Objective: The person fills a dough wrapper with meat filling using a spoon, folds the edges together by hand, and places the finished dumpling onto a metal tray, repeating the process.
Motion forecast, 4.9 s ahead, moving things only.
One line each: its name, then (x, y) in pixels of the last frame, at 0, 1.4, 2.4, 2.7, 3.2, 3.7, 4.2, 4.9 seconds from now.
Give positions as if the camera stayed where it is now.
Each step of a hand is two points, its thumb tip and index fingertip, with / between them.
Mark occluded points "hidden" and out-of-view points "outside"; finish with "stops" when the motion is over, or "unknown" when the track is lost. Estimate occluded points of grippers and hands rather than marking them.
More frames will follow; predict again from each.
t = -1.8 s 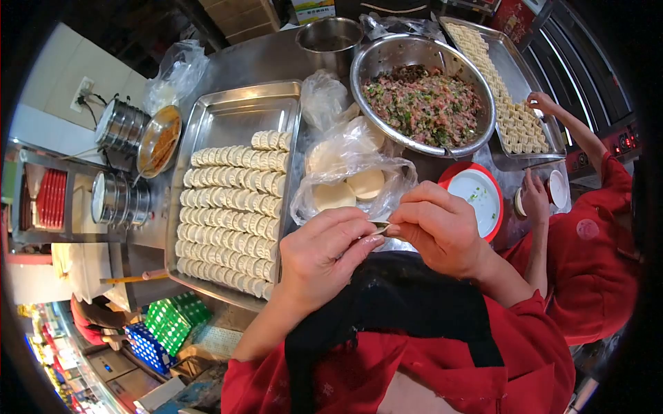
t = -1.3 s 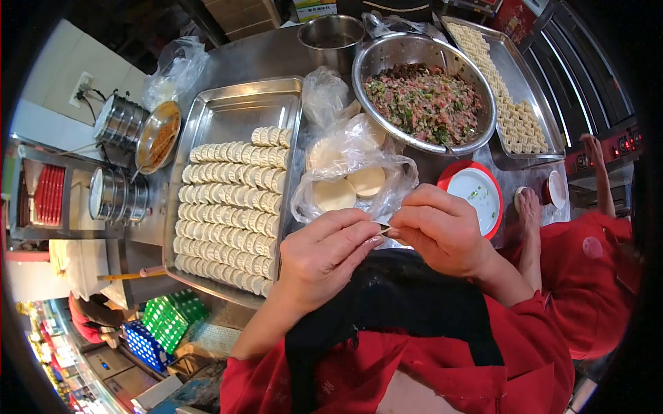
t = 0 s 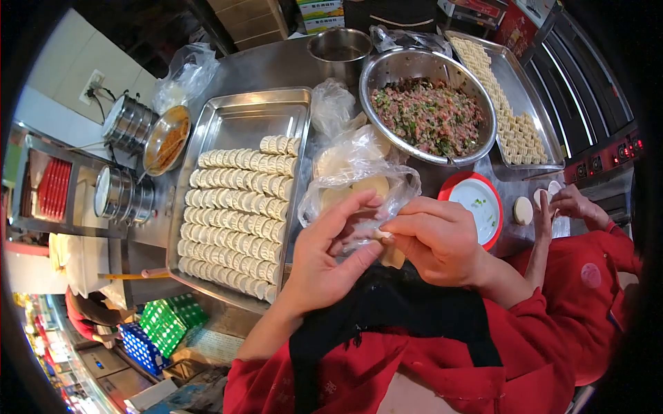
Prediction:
pleated dumpling: (388, 248) (346, 195) (350, 183) (347, 186) (250, 136) (264, 143) (258, 143) (258, 143)
dumpling wrapper: hidden hidden hidden hidden hidden hidden (336, 205) (356, 213)
left hand: (369, 238)/(374, 201) (352, 214)/(350, 174) (362, 201)/(359, 168) (356, 199)/(360, 172) (254, 135)/(251, 129) (255, 140)/(259, 133) (256, 153)/(253, 144) (339, 198)/(363, 196)
right hand: (388, 242)/(389, 227) (369, 204)/(364, 184) (367, 194)/(368, 177) (360, 188)/(360, 177) (366, 187)/(363, 173) (369, 193)/(366, 181) (355, 219)/(352, 215) (373, 228)/(379, 224)

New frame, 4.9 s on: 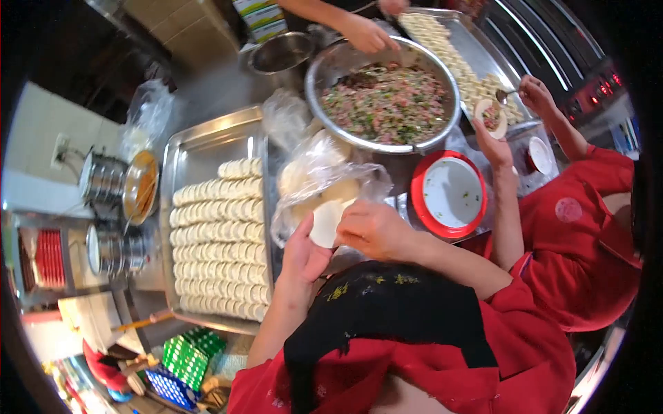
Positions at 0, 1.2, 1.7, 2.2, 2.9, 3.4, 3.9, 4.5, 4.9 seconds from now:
dumpling wrapper: (327, 224) (382, 185) (380, 186) (375, 176) (375, 174) (369, 177) (368, 204) (365, 222) (364, 221)
metal spoon: (414, 150) (411, 138) (407, 131) (395, 132) (397, 139) (388, 156) (394, 193) (387, 215) (388, 212)
left hand: (306, 213)/(330, 206) (378, 171)/(389, 164) (367, 160)/(385, 163) (357, 149)/(377, 148) (357, 146)/(377, 145) (340, 157)/(366, 147) (343, 186)/(371, 179) (339, 206)/(368, 198) (335, 206)/(365, 197)
right hand: (341, 240)/(347, 235) (423, 143)/(425, 140) (427, 133)/(427, 131) (413, 136)/(409, 132) (413, 136)/(407, 141) (414, 168)/(406, 165) (419, 224)/(417, 208) (416, 236)/(412, 223) (417, 230)/(406, 223)

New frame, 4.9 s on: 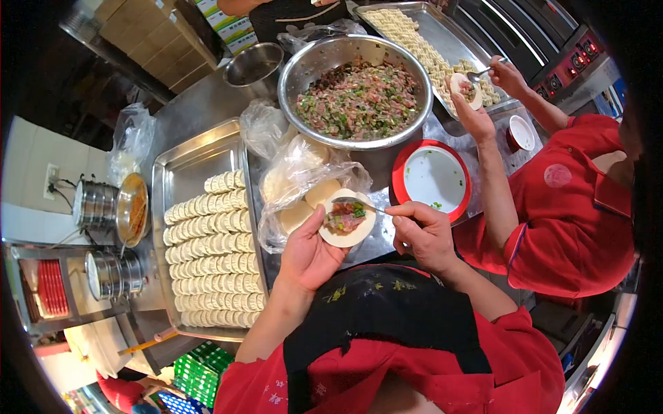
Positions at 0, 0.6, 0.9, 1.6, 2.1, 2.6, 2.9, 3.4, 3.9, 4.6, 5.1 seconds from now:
dumpling wrapper: (346, 218) (346, 207) (344, 208) (349, 216) (369, 208) (364, 205) (344, 211) (339, 216) (321, 194) (266, 235) (218, 286)
metal spoon: (367, 206) (386, 195) (372, 204) (367, 218) (446, 203) (394, 188) (352, 191) (345, 176) (369, 131) (381, 141) (381, 141)
left hand: (314, 206)/(342, 194) (317, 196)/(345, 184) (316, 195)/(344, 183) (317, 198)/(349, 193) (346, 195)/(372, 189) (340, 192)/(361, 183) (302, 195)/(338, 183) (288, 192)/(336, 185) (281, 194)/(311, 176) (237, 229)/(264, 211) (230, 292)/(224, 270)
right hand: (397, 220)/(385, 214) (406, 213)/(396, 205) (399, 231)/(394, 218) (398, 243)/(387, 227) (453, 216)/(455, 214) (421, 200)/(417, 194) (385, 195)/(379, 191) (371, 170)/(366, 170) (383, 142)/(380, 139) (287, 256)/(281, 249) (219, 271)/(219, 262)

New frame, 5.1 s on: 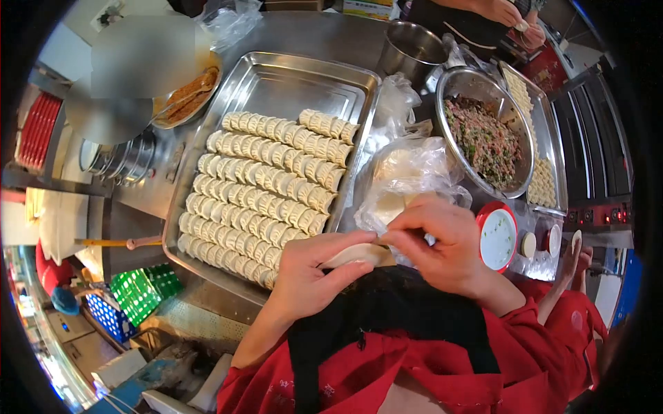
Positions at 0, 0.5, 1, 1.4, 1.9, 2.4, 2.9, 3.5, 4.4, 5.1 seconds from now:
dumpling wrapper: (358, 256) (380, 241) (403, 242) (396, 230) (403, 228) (443, 260) (489, 284) (511, 274) (510, 279) (512, 281)
left hand: (366, 268)/(368, 237) (385, 265)/(395, 234) (409, 262)/(420, 236) (404, 240)/(412, 219) (408, 239)/(416, 220) (436, 276)/(450, 261) (477, 292)/(491, 277) (501, 281)/(514, 268) unknown
right hand: (386, 242)/(395, 232) (401, 274)/(405, 249) (420, 253)/(420, 226) (417, 241)/(423, 226) (421, 234)/(427, 215) (446, 265)/(454, 250) (491, 285)/(501, 273) (513, 274)/(520, 263) (511, 283)/(523, 272) (510, 282)/(522, 273)

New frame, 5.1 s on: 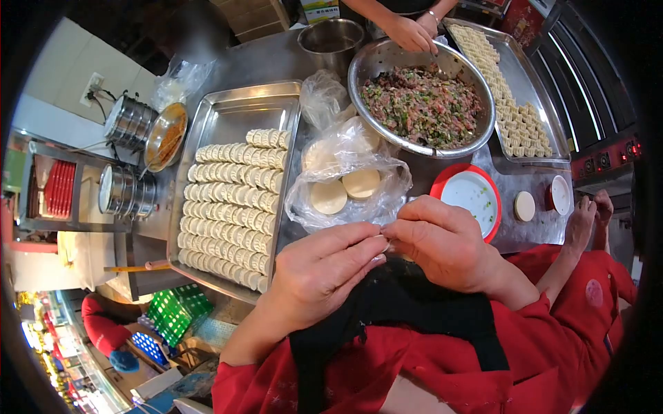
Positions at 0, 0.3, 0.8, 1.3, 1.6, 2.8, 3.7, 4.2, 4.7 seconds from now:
dumpling wrapper: (385, 246) (377, 241) (378, 252) (365, 262) (361, 271) (323, 221) (328, 172) (240, 131) (251, 134)
left hand: (378, 260)/(384, 241) (368, 256)/(373, 237) (357, 255)/(360, 237) (345, 252)/(351, 231) (340, 256)/(344, 218) (348, 234)/(341, 190) (342, 191)/(340, 165) (242, 132)/(239, 125) (247, 141)/(250, 129)
right hand: (392, 249)/(396, 235) (387, 248)/(389, 231) (380, 247)/(380, 228) (370, 252)/(369, 236) (368, 255)/(366, 241) (354, 231)/(346, 217) (343, 178)/(344, 165) (352, 175)/(354, 160) (358, 187)/(357, 180)

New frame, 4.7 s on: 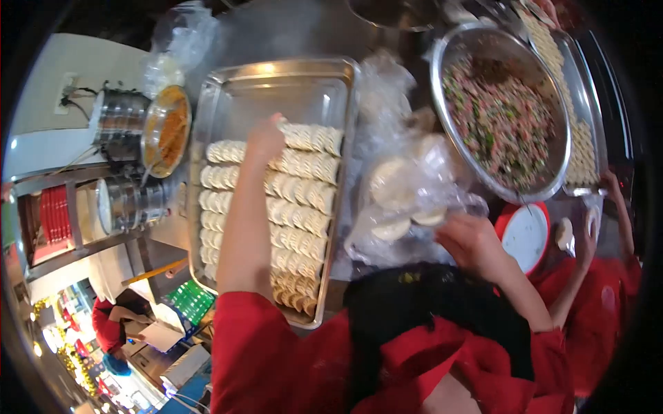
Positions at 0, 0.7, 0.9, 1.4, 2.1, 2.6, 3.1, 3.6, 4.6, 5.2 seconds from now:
metal spoon: (519, 197) (519, 197) (519, 197) (519, 197) (519, 197) (519, 197) (519, 197) (519, 197) (529, 182) (524, 182)
dumpling wrapper: hidden hidden hidden (386, 240) (385, 233) (397, 243) (455, 259) (472, 308) (486, 223) (489, 218)
left hand: (276, 137)/(278, 118) (362, 270)/(359, 250) (363, 281)/(362, 264) (377, 249)/(373, 231) (374, 246)/(367, 228) (391, 233)/(374, 218) (375, 238)/(370, 214) (458, 290)/(468, 273) (472, 198)/(483, 211) (472, 194)/(487, 205)
right hand: (441, 242)/(442, 235) (398, 243)/(398, 237) (395, 243)/(394, 238) (396, 249)/(397, 244) (391, 229)/(390, 224) (395, 228)/(400, 234) (469, 229)/(466, 232) (485, 276)/(492, 269) (540, 208)/(541, 206) (538, 197)/(536, 195)

